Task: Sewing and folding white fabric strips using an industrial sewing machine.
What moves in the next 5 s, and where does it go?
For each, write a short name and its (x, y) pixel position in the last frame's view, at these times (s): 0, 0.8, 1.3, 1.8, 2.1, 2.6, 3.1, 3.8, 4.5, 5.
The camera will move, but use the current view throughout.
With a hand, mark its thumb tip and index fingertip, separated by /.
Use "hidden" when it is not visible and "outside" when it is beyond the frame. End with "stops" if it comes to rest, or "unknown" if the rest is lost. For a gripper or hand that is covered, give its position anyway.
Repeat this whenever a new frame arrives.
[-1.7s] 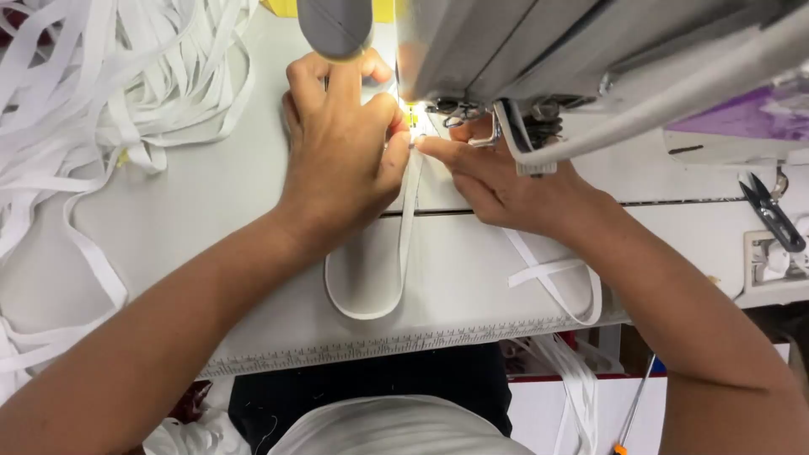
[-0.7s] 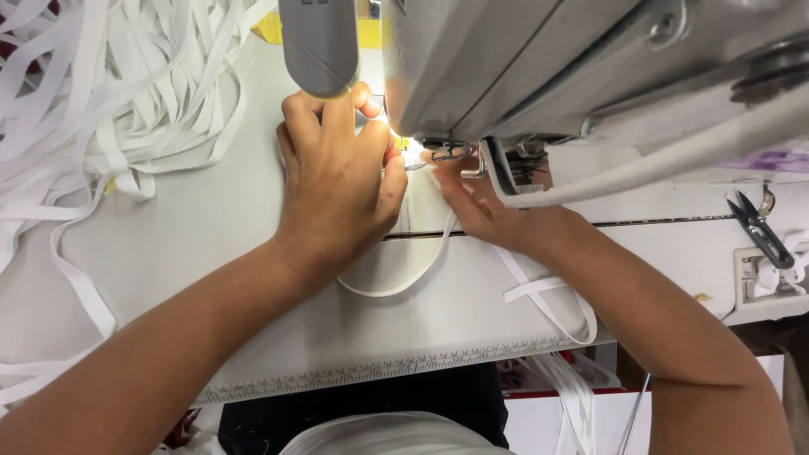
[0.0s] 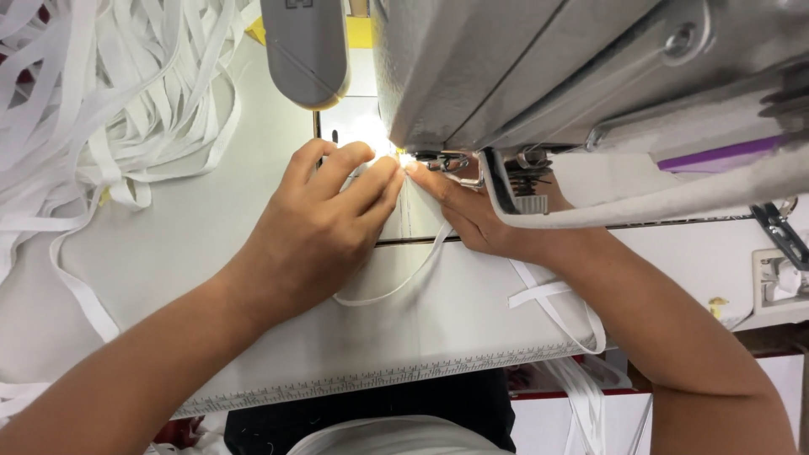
long white fabric strip: (417, 270) (408, 263) (402, 261) (403, 263) (401, 262) (399, 258) (403, 264) (412, 239) (414, 232) (399, 235)
left hand: (377, 182)/(393, 171) (369, 179)/(392, 161) (365, 181)/(386, 159) (363, 183)/(390, 158) (366, 182)/(388, 162) (367, 183)/(388, 162) (368, 177)/(385, 163) (353, 178)/(384, 150) (362, 172)/(395, 146) (363, 177)/(392, 146)
right hand: (453, 173)/(432, 155) (453, 160)/(428, 156) (457, 160)/(448, 155) (449, 176)/(445, 162) (439, 195)/(429, 164) (451, 163)/(445, 164) (447, 194)/(423, 167) (484, 187)/(508, 167) (512, 162)/(541, 189) (440, 185)/(436, 159)

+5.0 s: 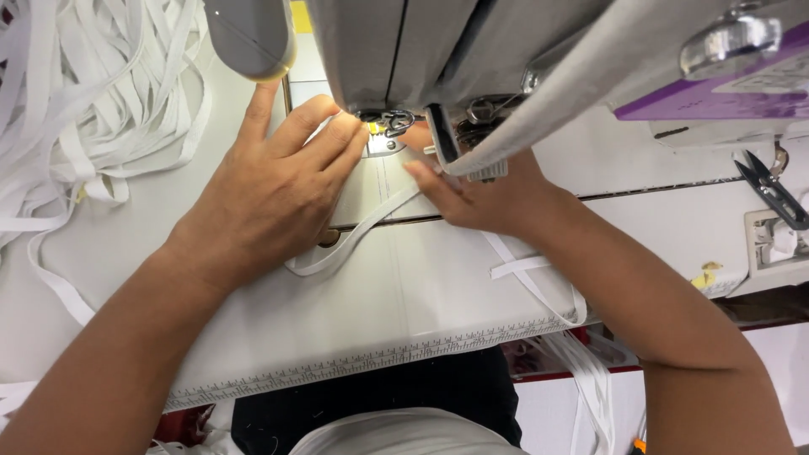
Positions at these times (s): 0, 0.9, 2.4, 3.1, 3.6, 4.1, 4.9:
long white fabric strip: (377, 217) (383, 258) (374, 251) stops
left hand: (332, 159)/(360, 126) (357, 194)/(370, 190) (348, 163)/(352, 145) (348, 169)/(355, 154) (350, 180)/(360, 160) (354, 182)/(366, 161) (340, 161)/(349, 141)
right hand: (415, 165)/(410, 138) (391, 183)/(399, 183) (374, 179)/(381, 197) (372, 179)/(378, 201) (387, 173)/(384, 187) (386, 180)/(388, 195) (376, 170)/(385, 184)

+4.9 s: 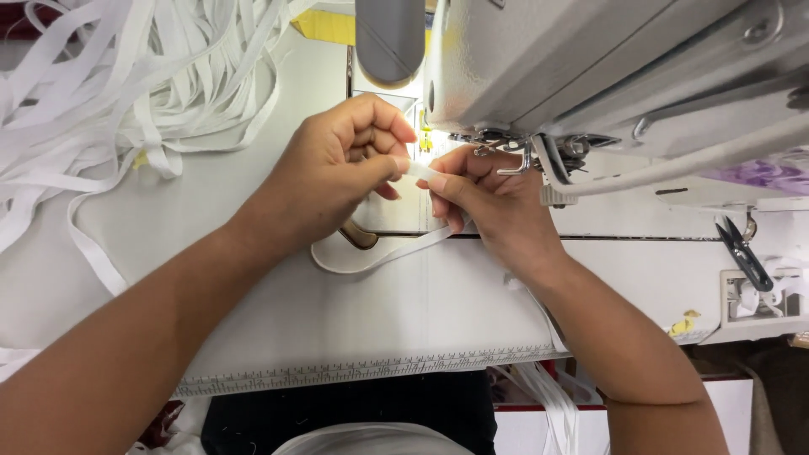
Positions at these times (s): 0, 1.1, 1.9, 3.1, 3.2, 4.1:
long white fabric strip: (415, 245) (397, 235) (408, 222) (385, 147) (390, 146) (537, 228)
left hand: (404, 163)/(414, 147) (319, 95)/(327, 81) (327, 101)/(329, 110) unknown
right hand: (428, 177)/(434, 191) (443, 184)/(432, 169) (482, 185)/(457, 180) (538, 266)/(544, 267) (538, 266)/(544, 266) outside

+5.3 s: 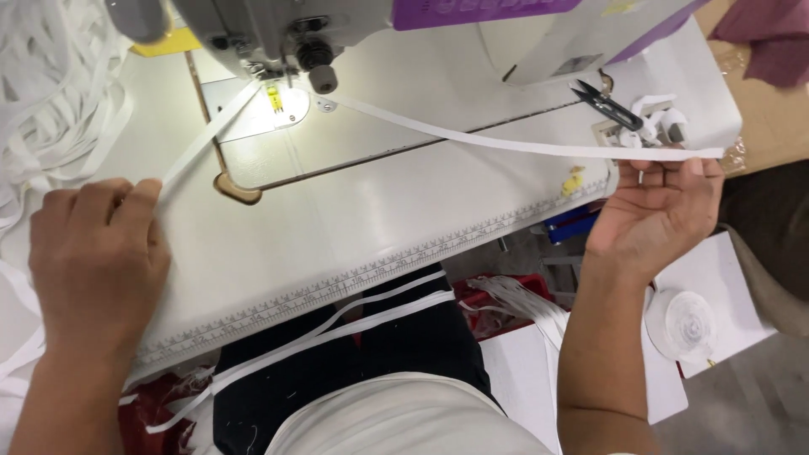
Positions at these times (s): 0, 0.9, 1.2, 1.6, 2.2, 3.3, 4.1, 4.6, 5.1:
long white fabric strip: (379, 114) (336, 113) (333, 115) (335, 114) (336, 116) (339, 114) (317, 117) stops
left hand: (132, 208)/(153, 182) (391, 268)/(393, 283) (402, 288)/(400, 288) (382, 284)/(383, 289) (366, 280)/(382, 275) (387, 284)/(388, 294) (356, 272)/(357, 269) (333, 298)/(340, 298) (326, 279)/(329, 280)
right hand: (685, 160)/(687, 151) (425, 260)/(428, 258) (427, 276)/(412, 273) (425, 282)/(410, 266) (400, 275)/(395, 272) (402, 282)/(403, 280) (381, 275)/(371, 269) (354, 292)/(366, 295) (351, 273)/(358, 273)

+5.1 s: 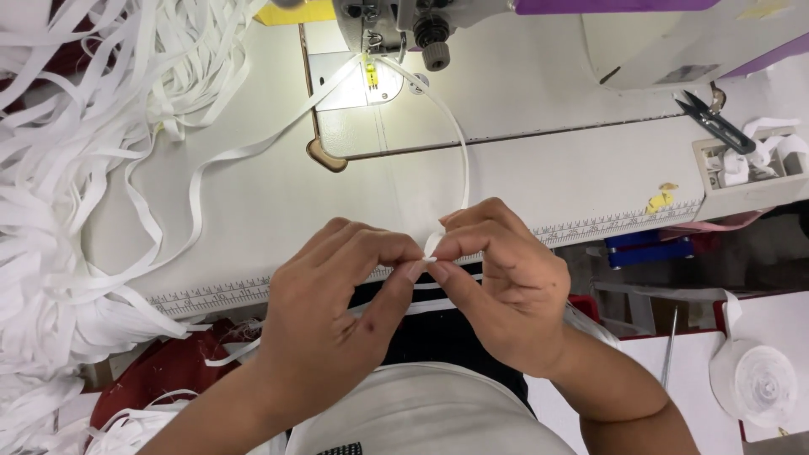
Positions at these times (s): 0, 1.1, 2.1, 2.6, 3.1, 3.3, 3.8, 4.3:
long white fabric strip: (436, 101) (423, 98) (399, 104) (230, 127) (226, 150) (230, 139) (226, 136) (231, 131)
left hand: (415, 262)/(416, 264) (400, 252)/(404, 260) (351, 111)/(344, 121) (350, 79)/(344, 91) (349, 99)/(354, 98) (347, 106)/(356, 103) (345, 108)/(358, 95) (342, 115)/(362, 87)
right hand: (433, 261)/(440, 263) (421, 246)/(430, 253) (450, 109)/(453, 88) (400, 118)/(399, 115) (422, 131)/(393, 144) (405, 137)/(378, 110) (406, 137)/(389, 109) (408, 118)/(394, 101)

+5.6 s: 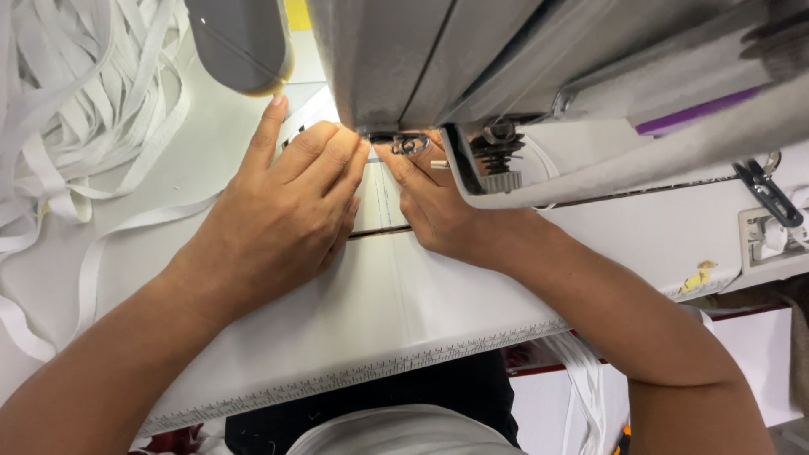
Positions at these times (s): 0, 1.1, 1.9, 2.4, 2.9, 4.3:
left hand: (355, 189)/(362, 146) (364, 194)/(351, 184) (388, 210)/(350, 159) (384, 210)/(357, 153) (378, 210)/(356, 154) (374, 210)/(340, 171)
right hand: (407, 186)/(388, 152) (407, 178)/(385, 146) (471, 141)/(502, 170) (473, 146)/(489, 160) (478, 146)/(483, 173) (412, 168)/(392, 131)

